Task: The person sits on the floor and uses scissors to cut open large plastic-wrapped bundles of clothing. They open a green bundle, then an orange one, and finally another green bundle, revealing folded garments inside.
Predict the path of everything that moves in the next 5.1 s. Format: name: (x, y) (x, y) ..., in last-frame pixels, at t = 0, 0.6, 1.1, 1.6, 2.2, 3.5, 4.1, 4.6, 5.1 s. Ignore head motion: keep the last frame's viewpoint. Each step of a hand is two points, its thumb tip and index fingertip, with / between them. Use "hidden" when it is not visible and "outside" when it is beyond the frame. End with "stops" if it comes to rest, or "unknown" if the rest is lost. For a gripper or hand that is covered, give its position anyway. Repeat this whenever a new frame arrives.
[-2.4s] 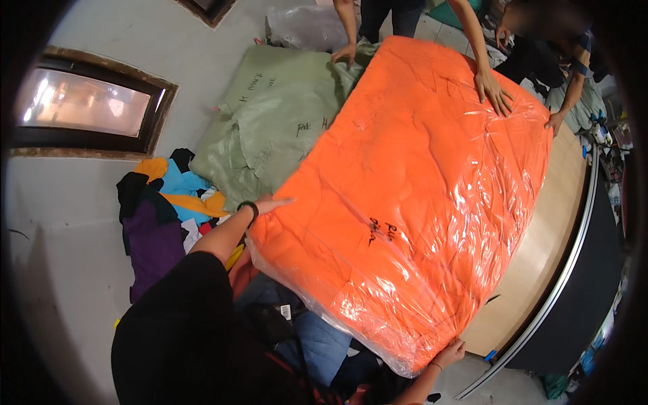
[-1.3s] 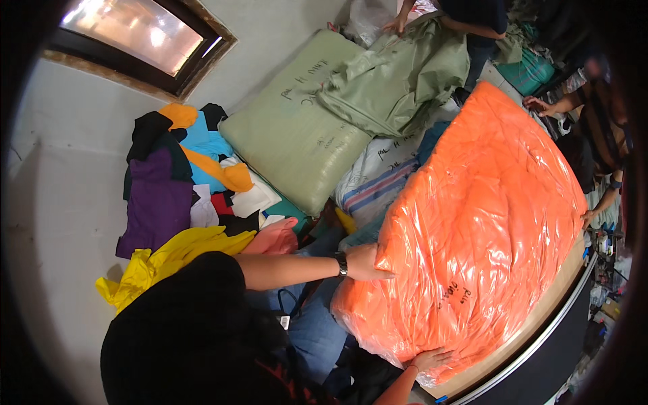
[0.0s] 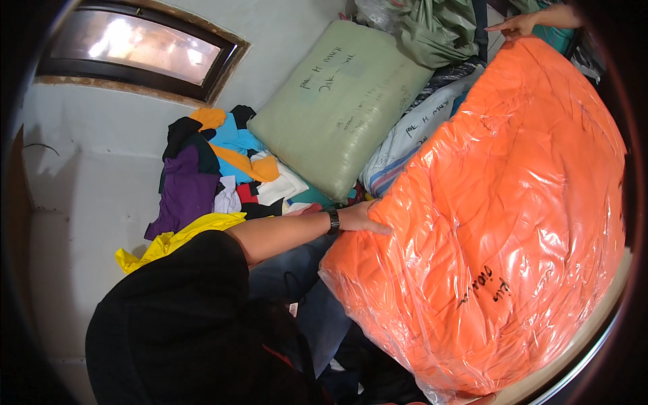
orange plastic-wrapped bundle: (496, 223) (501, 233) (506, 218) (504, 204) (499, 145) stops
black scissors: hidden hidden (486, 379) (465, 293) (465, 302) (468, 307) (498, 241) (487, 182) (376, 124)
left hand: (389, 233)/(396, 208) (393, 232)/(399, 209) (403, 238)/(402, 204) (400, 246)/(401, 207) (339, 116)/(339, 104) (349, 92)/(348, 84) (332, 103)/(327, 94) (338, 114)/(328, 112) (345, 119)/(336, 118)
right hand: (510, 382)/(507, 382) (514, 383)/(510, 385) (530, 366)/(526, 368) (474, 257)/(472, 270) (476, 261)/(479, 270) (478, 264)/(479, 279) (498, 188)/(512, 206) (471, 141)/(472, 163) (367, 106)/(367, 117)

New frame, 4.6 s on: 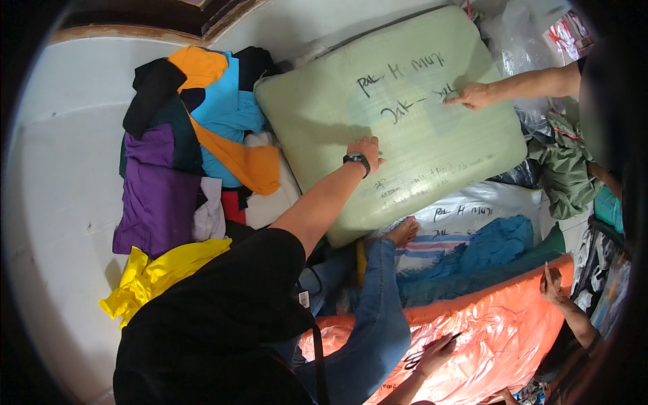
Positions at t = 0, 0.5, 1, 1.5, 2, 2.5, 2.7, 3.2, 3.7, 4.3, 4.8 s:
black scissors: (435, 350) (411, 205) (390, 207) (380, 191) (372, 190) (379, 198) (381, 205) (372, 201) stops
left hand: (382, 161)/(372, 142) (385, 160)/(375, 145) (389, 196)/(385, 200) (383, 196)/(381, 198) (376, 189)/(384, 193) (382, 194)/(383, 208) (380, 182)/(372, 178) (375, 168)/(370, 164) (363, 179)/(359, 148) (367, 179)/(368, 162) (365, 174)/(367, 164)
right hand: (451, 335)/(439, 340) (419, 190)/(409, 193) (391, 197)/(392, 205) (386, 211)/(385, 208) (376, 212)/(376, 210) (380, 215)/(372, 209) (372, 218)/(374, 212) (357, 215)/(364, 211) (358, 208)/(360, 214) stops

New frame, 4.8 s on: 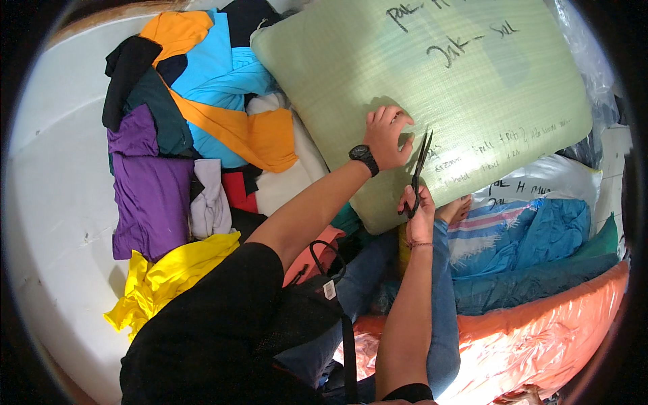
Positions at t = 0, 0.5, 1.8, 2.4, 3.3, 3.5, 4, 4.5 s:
black scissors: (417, 174) (415, 176) (416, 157) (430, 125) (472, 29) (481, 12) (492, 11) (477, 18)
left hand: (410, 140)/(412, 124) (410, 142)/(413, 124) (415, 120)/(410, 115) (414, 123)/(411, 118) (421, 96)/(392, 41) (419, 98)/(395, 46) (404, 101)/(394, 58) (399, 108)/(391, 65)
right hand: (405, 188)/(410, 193) (399, 191)/(410, 194) (400, 172)/(409, 179) (417, 134)/(420, 146) (464, 20)/(467, 41) outside/(477, 21) (493, 12)/(486, 27) (478, 19)/(472, 37)

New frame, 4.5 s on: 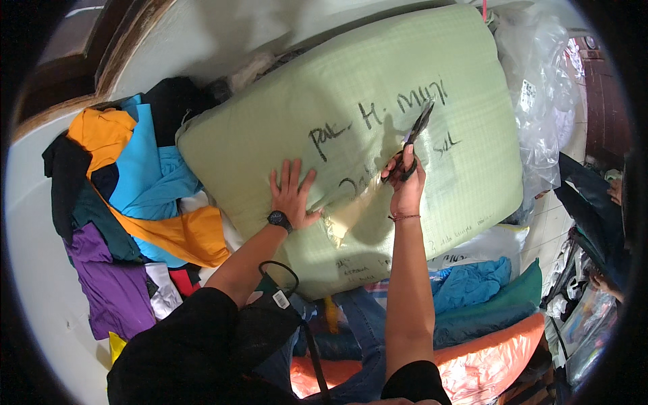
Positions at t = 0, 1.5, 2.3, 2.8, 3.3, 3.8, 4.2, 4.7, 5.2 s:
black scissors: (411, 140) (526, 47) (477, 182) (482, 182) (483, 179) (484, 184) (475, 214) (479, 217) (474, 219)
green woven sack bundle: (364, 157) (364, 157) (368, 137) (373, 136) (379, 137) (382, 146) (380, 153) stops
left hand: (317, 210)/(312, 170) (325, 204)/(317, 168) (308, 194)/(311, 169) (436, 181)/(446, 154) (444, 176)/(438, 154) (435, 169)/(432, 161) (440, 180)/(451, 175) (445, 181)/(451, 183) (446, 181)/(453, 185)
right hand: (411, 146)/(399, 160) (515, 37)/(510, 48) (461, 203)/(484, 190) (465, 195)/(485, 190) (466, 189)/(482, 187) (470, 195)/(481, 193) (478, 226)/(477, 229) (488, 232)/(482, 236) (484, 233)/(477, 237)

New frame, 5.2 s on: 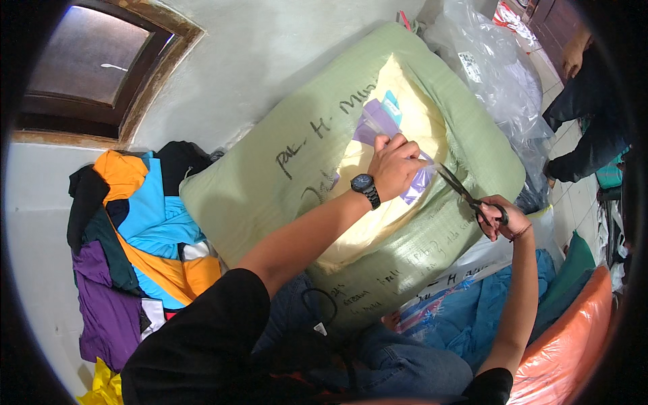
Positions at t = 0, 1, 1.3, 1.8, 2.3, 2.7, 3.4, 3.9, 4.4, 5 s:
black scissors: (469, 197) (462, 182) (468, 186) (456, 174) (446, 161) (414, 121) (467, 162) (440, 241) (369, 257) (362, 258)
left hand: (417, 167)/(425, 167) (415, 174)/(421, 173) (416, 171)/(421, 172) (416, 171)/(423, 170) (411, 172)/(420, 172) (410, 175)/(420, 174) (406, 158)/(387, 140) (362, 185)/(341, 184) (347, 191)/(338, 174) (322, 197)/(330, 168)
right hand: (485, 204)/(484, 218) (477, 179)/(479, 203) (483, 186)/(486, 207) (465, 181)/(471, 197) (451, 160)/(460, 177) (417, 118)/(432, 139) (458, 184)/(476, 186) (434, 264)/(452, 256) (379, 288)/(386, 277) (343, 162)/(339, 157)

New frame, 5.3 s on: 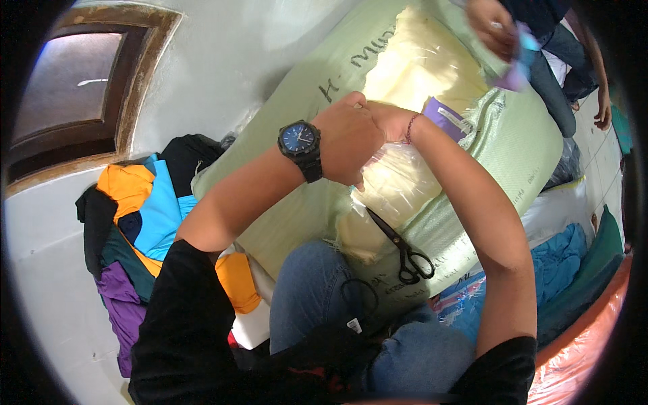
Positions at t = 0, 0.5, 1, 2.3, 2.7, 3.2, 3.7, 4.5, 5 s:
black scissors: (402, 246) (402, 246) (402, 246) (402, 246) (402, 246) (402, 246) (402, 246) (402, 236) (417, 231)
green woven sack bundle: (390, 157) (390, 157) (390, 157) (390, 157) (390, 157) (390, 157) (390, 157) (390, 157) (352, 164)
teal and purple fabric swatches: (361, 170) (356, 183) (399, 105) (589, 221) hidden hidden hidden hidden hidden
left hand: (355, 178)/(363, 150) (364, 182)/(365, 157) (365, 185)/(372, 149) (388, 155)/(368, 113) (386, 149)/(367, 110) (385, 148)/(366, 109) (387, 148)/(366, 109) (357, 118)/(329, 88) (341, 108)/(340, 88)
right hand: (356, 141)/(353, 136) (350, 155)/(348, 146) (413, 119)/(421, 120) (609, 246)/(611, 219) unknown

